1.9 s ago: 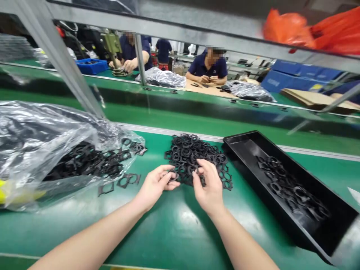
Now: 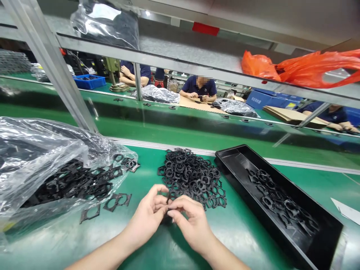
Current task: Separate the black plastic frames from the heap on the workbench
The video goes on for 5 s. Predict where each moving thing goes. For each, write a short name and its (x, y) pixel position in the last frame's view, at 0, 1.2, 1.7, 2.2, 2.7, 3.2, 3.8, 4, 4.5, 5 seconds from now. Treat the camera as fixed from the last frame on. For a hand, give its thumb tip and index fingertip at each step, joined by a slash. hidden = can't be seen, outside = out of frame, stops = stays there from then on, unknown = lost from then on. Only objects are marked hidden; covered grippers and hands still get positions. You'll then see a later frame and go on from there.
black plastic frame: (168, 211) (173, 200) (171, 202) (171, 202) (172, 206) (174, 209) (172, 199) (171, 196) (172, 198) (171, 201)
left hand: (173, 205)/(171, 195) (170, 205)/(177, 195) (167, 202)/(172, 201) (167, 203)/(173, 202) (167, 204)/(173, 205) (169, 209)/(173, 210) (169, 202)/(172, 196) (166, 197)/(169, 191) (167, 203)/(171, 195) (166, 205)/(168, 198)
right hand: (171, 211)/(167, 211) (178, 201)/(175, 203) (177, 203)/(176, 202) (179, 203)/(175, 205) (178, 202)/(174, 205) (180, 203)/(177, 208) (179, 200)/(176, 199) (178, 203)/(177, 202) (181, 203)/(176, 202) (180, 201)/(176, 198)

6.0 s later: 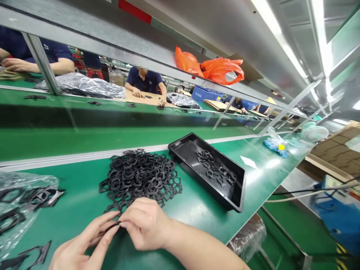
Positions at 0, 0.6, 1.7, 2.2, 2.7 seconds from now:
black plastic frame: (119, 224) (117, 216) (119, 218) (119, 214) (116, 213)
left hand: (113, 233)/(117, 216) (113, 222)/(112, 212) (114, 226)/(121, 214) (113, 227)/(123, 216) (112, 216)/(112, 215)
right hand: (123, 226)/(117, 227) (123, 218)/(120, 216) (127, 212)/(132, 214) (119, 211)/(121, 219) (121, 213)/(125, 210)

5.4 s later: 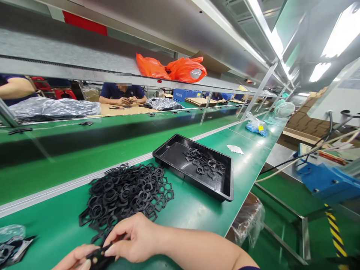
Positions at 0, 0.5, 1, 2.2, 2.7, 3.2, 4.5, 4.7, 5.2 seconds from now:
black plastic frame: (100, 257) (104, 251) (106, 247) (104, 250) (102, 253) (97, 258) (95, 255) (95, 257) (97, 252)
right hand: (97, 262)/(100, 255) (107, 251)/(102, 248) (106, 251)/(111, 244) (104, 261)/(111, 243) (102, 252)/(110, 247) (103, 245)/(107, 250) (101, 246)/(100, 253) (101, 248)/(102, 255) (102, 242)/(105, 248)

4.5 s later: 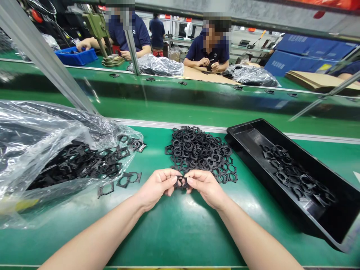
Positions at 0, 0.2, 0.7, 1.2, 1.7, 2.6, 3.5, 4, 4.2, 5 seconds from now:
left hand: (182, 177)/(182, 178) (181, 178)/(182, 179) (182, 177)/(180, 178) (184, 180)/(181, 177) (182, 181)/(180, 178) (186, 188)/(183, 193) (182, 175)/(178, 177) (182, 180)/(179, 180) (179, 177)/(176, 179) (179, 175)/(179, 179)
right hand: (187, 180)/(183, 183) (187, 182)/(183, 185) (187, 178)/(184, 182) (189, 175)/(187, 178) (188, 177)/(187, 181) (188, 179)/(185, 183) (186, 178)/(184, 177) (187, 180)/(185, 180) (186, 181)/(184, 181) (182, 185)/(183, 180)

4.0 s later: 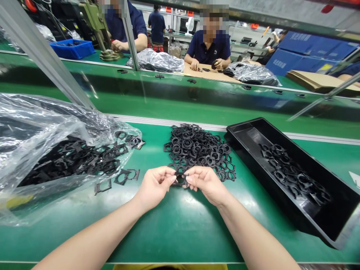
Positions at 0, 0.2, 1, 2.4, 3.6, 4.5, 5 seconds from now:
black plastic frame: (180, 178) (179, 177) (179, 180) (272, 141) hidden hidden hidden
black plastic frame: (132, 174) (132, 174) (132, 174) (132, 174) (131, 178) (125, 168) (180, 170)
left hand: (180, 178)/(178, 178) (177, 175)/(175, 177) (177, 173)/(178, 177) (175, 179)/(177, 173) (135, 182)/(133, 171) (139, 171)/(135, 164) (182, 162)/(181, 170)
right hand: (186, 178)/(184, 178) (185, 179)/(183, 179) (180, 183)/(182, 178) (245, 150)/(240, 141) (201, 170)/(198, 169) (184, 180)/(181, 167) (194, 167)/(188, 175)

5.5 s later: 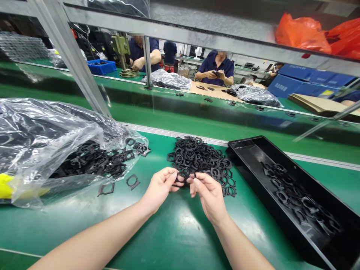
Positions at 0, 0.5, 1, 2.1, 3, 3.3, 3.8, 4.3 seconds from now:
black plastic frame: (181, 178) (183, 179) (184, 182) (186, 179) (185, 181) (184, 181) (182, 182) (203, 190)
black plastic ring: (190, 177) (187, 179) (187, 183) (189, 180) (187, 182) (186, 182) (183, 184) (192, 190)
left hand: (180, 173)/(180, 175) (188, 186)/(185, 176) (187, 180)/(186, 174) (185, 186)/(188, 178) (184, 184)/(185, 181) stops
right hand: (195, 180)/(191, 176) (190, 185)/(187, 183) (190, 185)/(190, 185) (191, 182)/(192, 185) (191, 186)/(189, 189) (191, 186)/(188, 188) (190, 184)/(190, 184) (193, 190)/(190, 192)

